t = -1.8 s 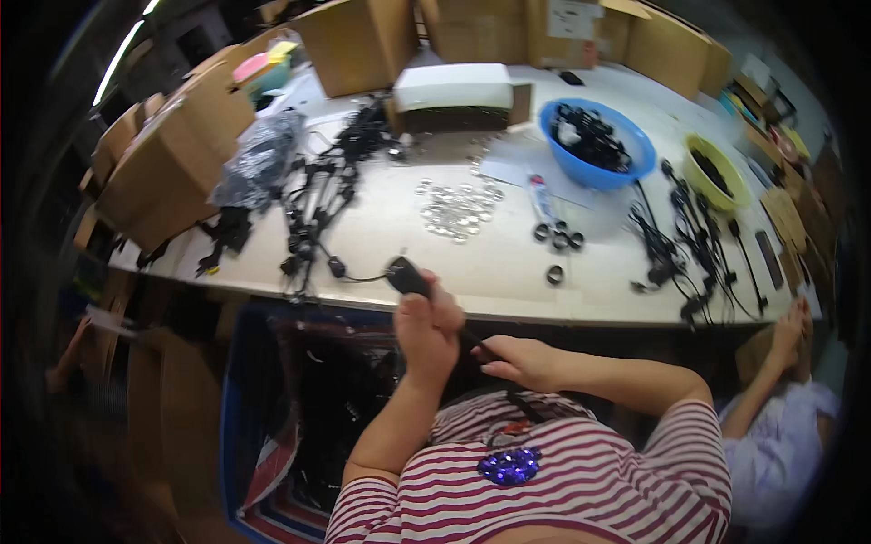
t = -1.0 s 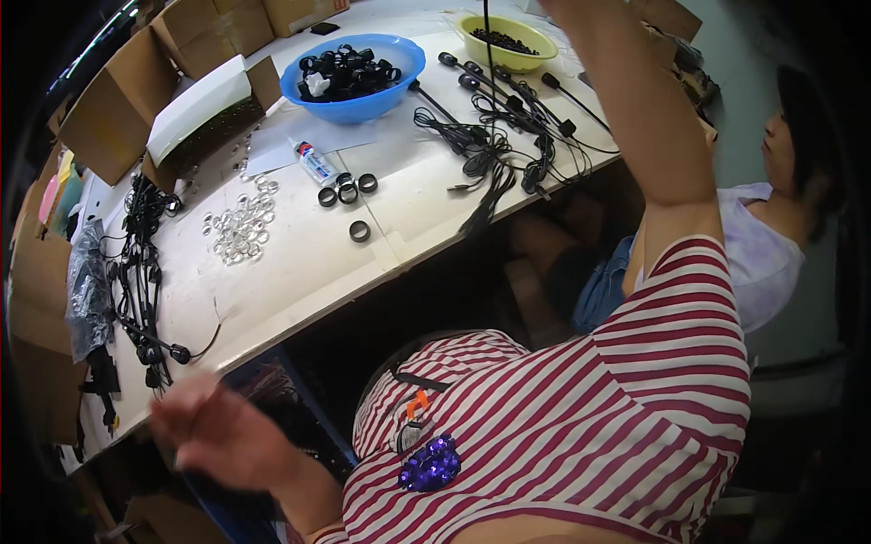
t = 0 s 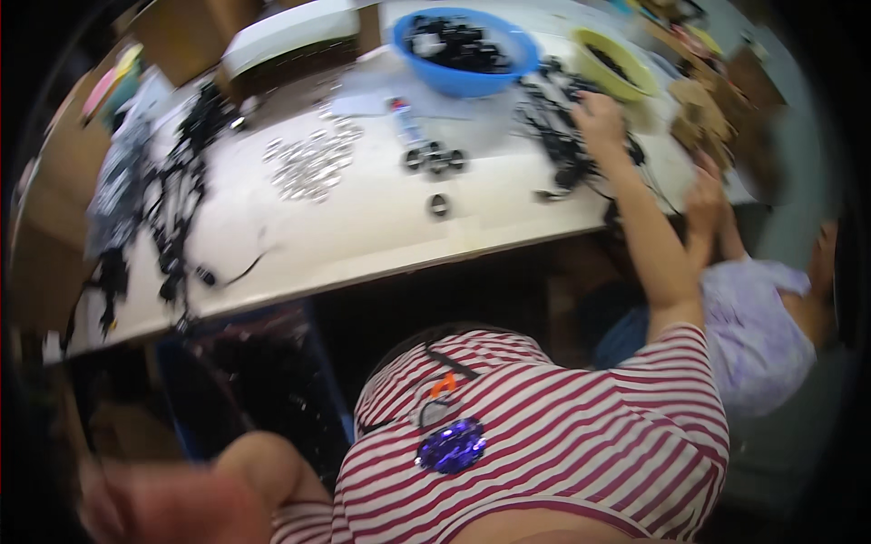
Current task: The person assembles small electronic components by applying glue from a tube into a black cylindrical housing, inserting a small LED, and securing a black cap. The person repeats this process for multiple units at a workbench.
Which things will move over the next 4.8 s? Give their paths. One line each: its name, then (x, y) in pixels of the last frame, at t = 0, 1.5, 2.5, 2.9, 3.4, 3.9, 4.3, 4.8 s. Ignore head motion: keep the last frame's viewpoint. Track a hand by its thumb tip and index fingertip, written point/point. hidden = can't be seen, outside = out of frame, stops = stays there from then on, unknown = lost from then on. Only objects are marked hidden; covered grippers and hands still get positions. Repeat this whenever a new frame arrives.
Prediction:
black gooseneck USB lamp: (180, 254) (94, 212) (285, 308) (287, 317) (335, 342) (395, 329) (402, 334) (411, 341)
right hand: (572, 109)/(574, 96) (284, 224)/(278, 224) (363, 347)/(373, 338) (389, 320)/(377, 314) (379, 315)/(361, 296) (358, 330)/(357, 326) (378, 340)/(380, 340) (378, 348)/(381, 347)

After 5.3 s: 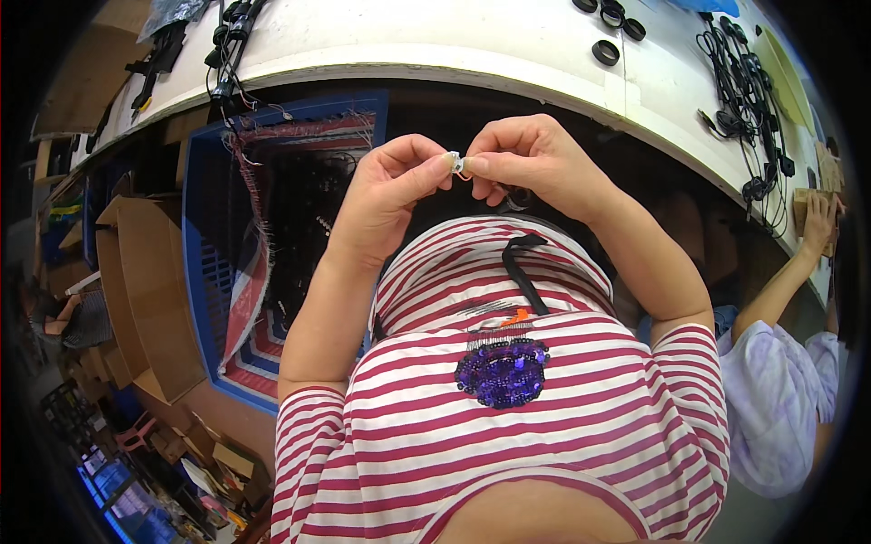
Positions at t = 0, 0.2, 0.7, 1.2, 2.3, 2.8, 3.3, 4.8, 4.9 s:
black gooseneck USB lamp: (517, 199) (513, 165) hidden hidden (420, 139) (421, 141) (415, 91) (437, 111) (437, 111)
white glue tube: outside outside outside outside outside outside outside (513, 154) (513, 154)
left hand: (441, 158)/(447, 161) (434, 141)/(443, 141) (453, 156)/(455, 159) (446, 138)/(450, 149) (444, 143)/(441, 126) (482, 149)/(457, 125) (472, 107)/(451, 89) (498, 122)/(485, 104) (498, 122)/(485, 105)
right hand: (475, 160)/(469, 171) (475, 158)/(464, 140) (483, 154)/(475, 144) (481, 157)/(475, 148) (492, 194)/(484, 191) outside outside (491, 108)/(513, 121) (492, 109)/(514, 121)

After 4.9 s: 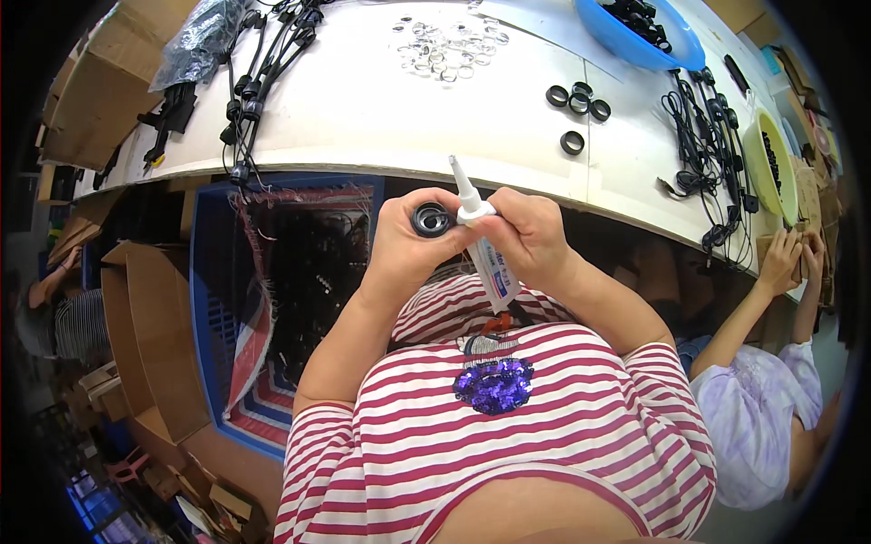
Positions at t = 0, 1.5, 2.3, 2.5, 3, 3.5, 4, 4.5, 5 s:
black gooseneck USB lamp: (430, 220) (453, 205) (445, 219) (448, 220) (442, 210) (450, 191) (431, 191) (407, 158) (431, 183)
white glue tube: (489, 256) (574, 233) (540, 244) (537, 250) (534, 231) (559, 119) (546, 49) (553, 39) (553, 39)
left hand: (477, 229)/(468, 212) (460, 215)/(470, 195) (474, 231)/(474, 217) (476, 230)/(474, 215) (475, 220)/(471, 205) (477, 218)/(477, 180) (452, 207)/(459, 178) (421, 168)/(421, 127) (444, 191)/(443, 136)
right hand: (472, 221)/(490, 225) (548, 185)/(552, 218) (501, 200)/(501, 234) (491, 208)/(489, 240) (486, 193)/(487, 228) (550, 73)/(542, 93) (550, 25)/(559, 37) (492, 239)/(492, 224) (449, 253)/(450, 251)

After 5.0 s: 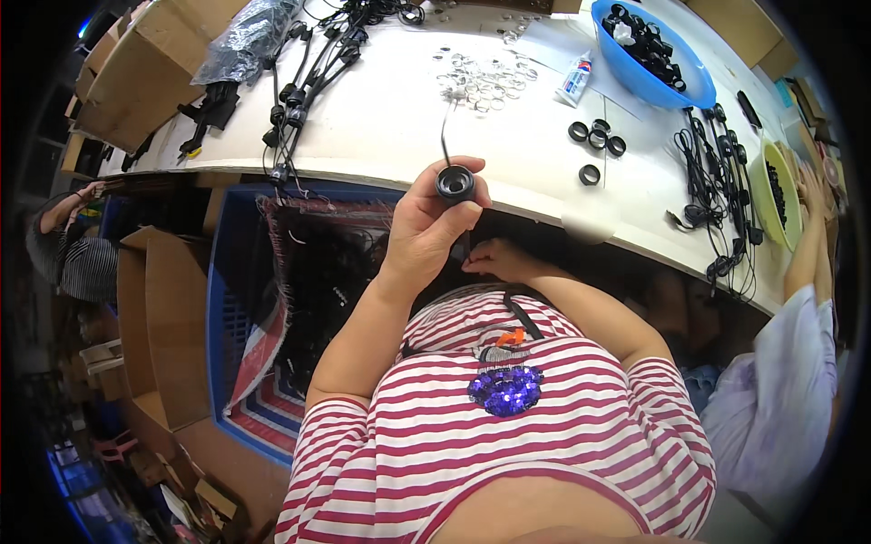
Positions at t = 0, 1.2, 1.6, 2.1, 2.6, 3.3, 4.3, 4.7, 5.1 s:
black gooseneck USB lamp: (459, 204) (448, 207) (451, 193) (493, 197) (479, 195) (502, 207) (514, 220) (510, 224) (517, 229)
black ring cap: (589, 174) (589, 174) (589, 174) (589, 174) (589, 174) (589, 174) (532, 208) stops
small clear lens: hidden hidden (518, 105) (502, 188) (481, 188) (506, 200) hidden hidden hidden
left hand: (476, 207)/(477, 161) (461, 216)/(472, 175) (454, 198)/(477, 179) (500, 221)/(506, 203) (492, 214)/(501, 199) (508, 229)/(518, 211) (513, 242)/(516, 231) (513, 241)/(521, 228) (515, 245)/(525, 227)
right hand: (468, 273)/(469, 272) (517, 102)/(527, 98) (520, 102)/(531, 99) (521, 197)/(503, 174) (597, 161)/(591, 133) (581, 184)/(581, 158) (538, 235)/(526, 199) (531, 247)/(514, 210) (542, 250)/(522, 209)

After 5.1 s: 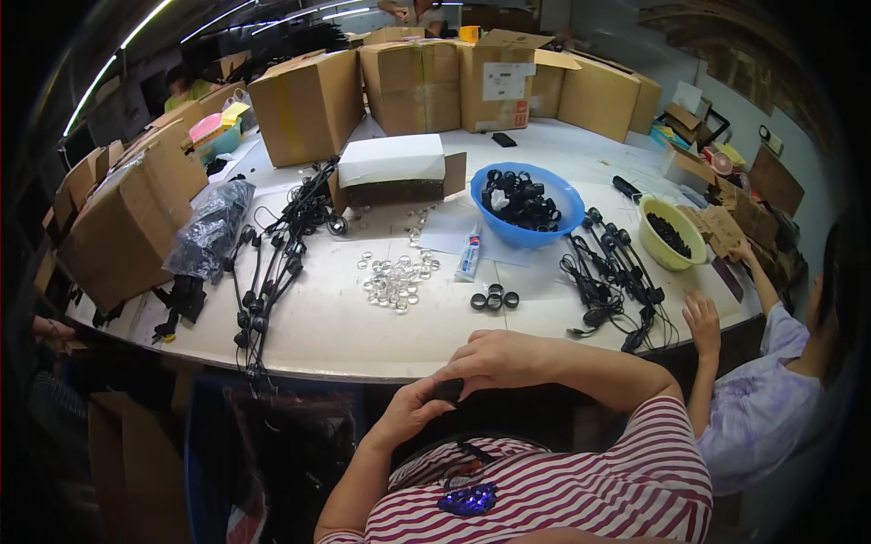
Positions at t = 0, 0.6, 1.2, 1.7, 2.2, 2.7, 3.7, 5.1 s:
black gooseneck USB lamp: (445, 392) (448, 385) (439, 377) (445, 375) (416, 391) (611, 257) (602, 244) hidden
black ring cap: (453, 375) (457, 375) (449, 366) (455, 367) (347, 336) hidden hidden hidden
left hand: (449, 404)/(453, 388) (456, 399)/(459, 381) (450, 393)/(448, 379) (446, 389)/(447, 382) (366, 353)/(383, 341) (341, 365)/(366, 344) (300, 361)/(299, 352) (291, 323)/(284, 319)
right hand: (465, 401)/(442, 377) (454, 403)/(451, 367) (461, 389)/(450, 352) (452, 386)/(457, 360) (444, 417)/(448, 426) (615, 244)/(605, 277) (596, 243)/(598, 229) (397, 320)/(391, 319)

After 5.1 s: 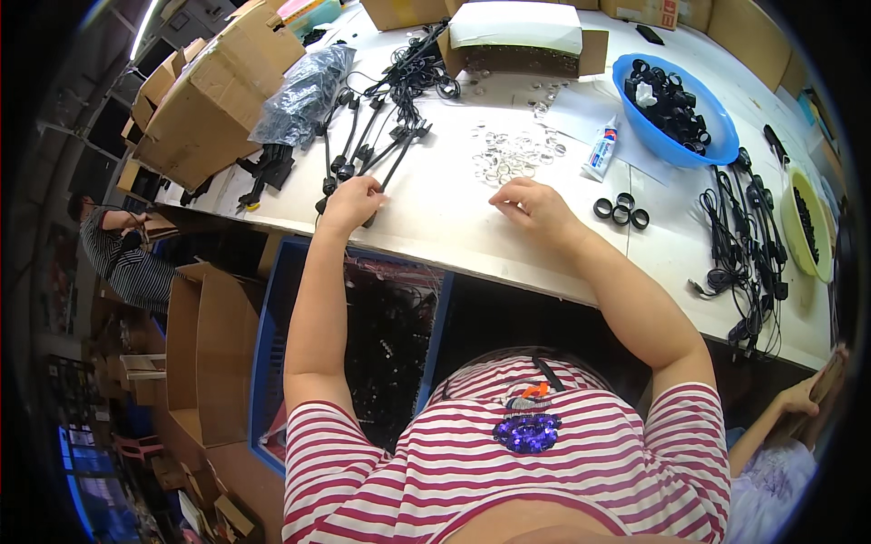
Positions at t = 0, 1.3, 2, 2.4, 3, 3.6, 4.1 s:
black gooseneck USB lamp: (327, 140) (327, 140) (334, 125) (394, 193) (478, 247) (470, 289) (462, 301)
left hand: (382, 193)/(375, 187) (418, 60)/(413, 48) (345, 127)/(356, 125) (361, 216)/(372, 199) (385, 294)/(407, 255) (392, 295)/(413, 251) (397, 311)/(412, 267)
right hand: (503, 207)/(496, 204) (498, 219)/(492, 214) (495, 212)/(489, 209) (515, 166)/(497, 160) (517, 313)/(510, 312) (522, 329)/(520, 324) (520, 340)/(519, 336)

